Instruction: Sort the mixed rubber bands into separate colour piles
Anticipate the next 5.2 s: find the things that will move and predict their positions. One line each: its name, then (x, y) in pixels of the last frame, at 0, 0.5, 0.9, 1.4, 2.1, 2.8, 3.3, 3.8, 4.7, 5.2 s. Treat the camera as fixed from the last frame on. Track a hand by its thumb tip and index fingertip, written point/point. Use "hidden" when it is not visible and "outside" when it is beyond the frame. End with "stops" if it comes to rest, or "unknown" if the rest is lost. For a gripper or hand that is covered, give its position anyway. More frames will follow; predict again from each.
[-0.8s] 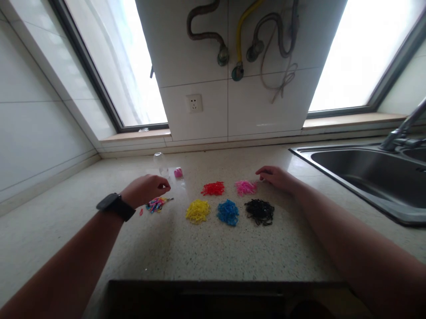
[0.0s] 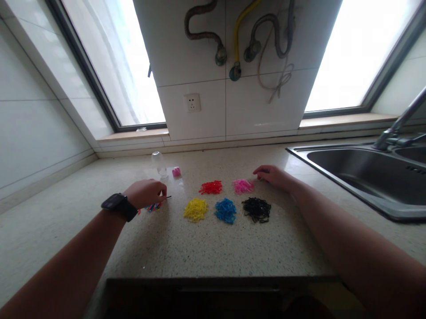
black rubber band: (168, 197) (169, 197) (171, 192) (173, 192) (168, 189) (163, 189) (164, 190) (173, 188) (259, 203) hidden
left hand: (165, 197)/(163, 198) (166, 197)/(166, 198) (168, 194)/(167, 195) (173, 193)/(170, 195) (167, 192)/(164, 194) (163, 189)/(162, 193) (164, 192)/(162, 194) (173, 191)/(170, 194) (257, 202)/(261, 202) (241, 296)/(255, 302)

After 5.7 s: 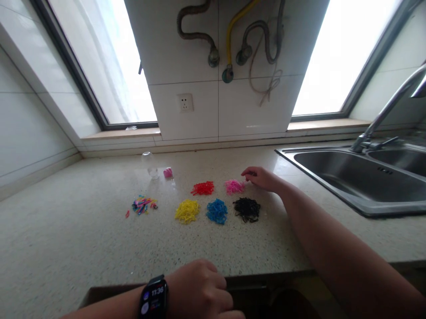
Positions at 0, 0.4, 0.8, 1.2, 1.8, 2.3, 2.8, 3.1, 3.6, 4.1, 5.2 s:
black rubber band: (155, 207) (155, 207) (155, 207) (155, 207) (155, 207) (155, 207) (155, 207) (155, 207) (157, 204) (168, 202) (255, 215)
left hand: outside/(230, 318) outside outside outside outside (229, 317)/(231, 318) (177, 217)/(183, 218) (152, 204)/(156, 203) (156, 204)/(156, 205) (170, 198)/(168, 201) (255, 221)/(252, 222)
right hand: (246, 177)/(242, 176) (204, 184)/(200, 186) (161, 200)/(159, 200) (162, 196)/(162, 197) (192, 201)/(188, 200) (245, 170)/(244, 169) (249, 171)/(247, 172) (248, 172)/(247, 173) (247, 173)/(246, 174) (247, 174)/(245, 175) (245, 176)/(243, 177)

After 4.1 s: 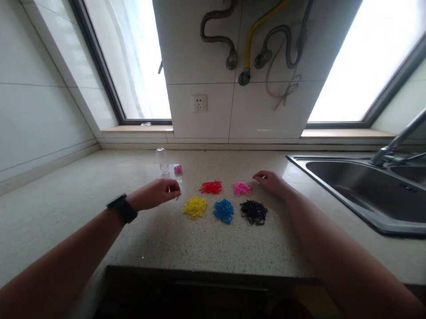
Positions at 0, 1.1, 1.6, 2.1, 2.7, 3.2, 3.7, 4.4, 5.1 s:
black rubber band: (178, 197) (263, 218) hidden hidden hidden hidden hidden hidden hidden
red rubber band: hidden (166, 196) (166, 196) (166, 196) (166, 196) (166, 196) (166, 196) (166, 194) (199, 177)
left hand: (181, 193)/(178, 197) (262, 224)/(259, 224) (243, 288)/(244, 286) (248, 305)/(236, 292) (241, 308)/(234, 306) (238, 311)/(234, 307) stops
right hand: (255, 178)/(253, 179) (253, 180)/(251, 180) (253, 180)/(251, 181) (253, 181)/(251, 182) (226, 177)/(222, 176) (165, 198)/(167, 196) (175, 191)/(172, 188) (167, 192)/(169, 192) (199, 177)/(200, 177)

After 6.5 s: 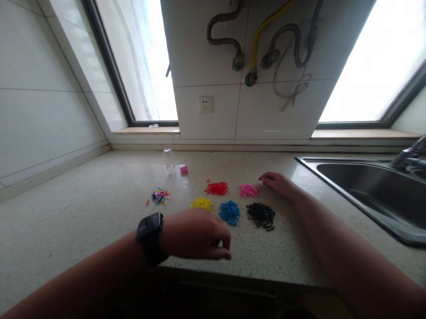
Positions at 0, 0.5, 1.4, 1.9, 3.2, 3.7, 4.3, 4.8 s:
pink rubber band: hidden hidden (166, 198) (167, 198) (234, 211) (243, 189) hidden hidden
left hand: (230, 258)/(225, 256) (173, 192)/(172, 192) (167, 198)/(166, 198) (168, 199)/(168, 198) (234, 210)/(228, 211) (246, 192)/(241, 189) (248, 303)/(251, 297) (244, 305)/(238, 296)

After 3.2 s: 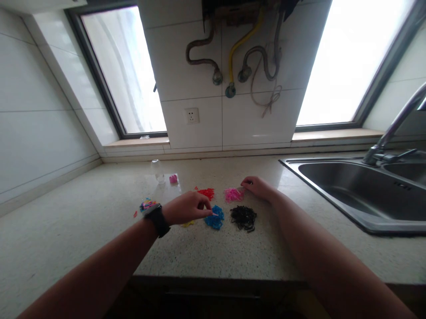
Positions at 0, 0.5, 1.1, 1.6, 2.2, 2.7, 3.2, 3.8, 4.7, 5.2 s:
pink rubber band: (215, 214) (226, 193) hidden hidden hidden hidden hidden hidden hidden hidden
blue rubber band: hidden hidden hidden hidden hidden hidden (152, 209) (154, 209) (212, 198) (216, 218)
left hand: (214, 214)/(209, 215) (228, 196)/(224, 194) (225, 301)/(228, 296) (222, 305)/(216, 296) (220, 314)/(211, 302) (218, 314)/(208, 304) (216, 314)/(211, 302) (216, 315)/(211, 303) (216, 307)/(207, 302) (218, 302)/(208, 301)
right hand: (243, 185)/(241, 186) (243, 185)/(241, 187) (243, 185)/(242, 186) (244, 185)/(243, 186) (242, 187)/(241, 187) (191, 191)/(188, 192) (161, 209)/(152, 208) (159, 211)/(158, 211) (216, 201)/(217, 199) (219, 221)/(219, 219)

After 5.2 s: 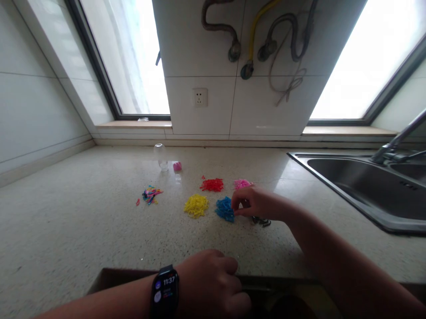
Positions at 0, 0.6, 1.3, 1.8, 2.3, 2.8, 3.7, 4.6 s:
left hand: (239, 301)/(230, 301) (240, 305)/(231, 303) (176, 181)/(177, 180) (153, 185)/(153, 184) (157, 187)/(155, 188) (155, 185)/(156, 185) (156, 185)/(155, 187) (161, 181)/(160, 184)
right hand: (236, 215)/(235, 212) (253, 177)/(253, 178) (259, 171)/(256, 171) (259, 172)/(257, 172) (258, 172)/(256, 173) (257, 172)/(256, 174) stops

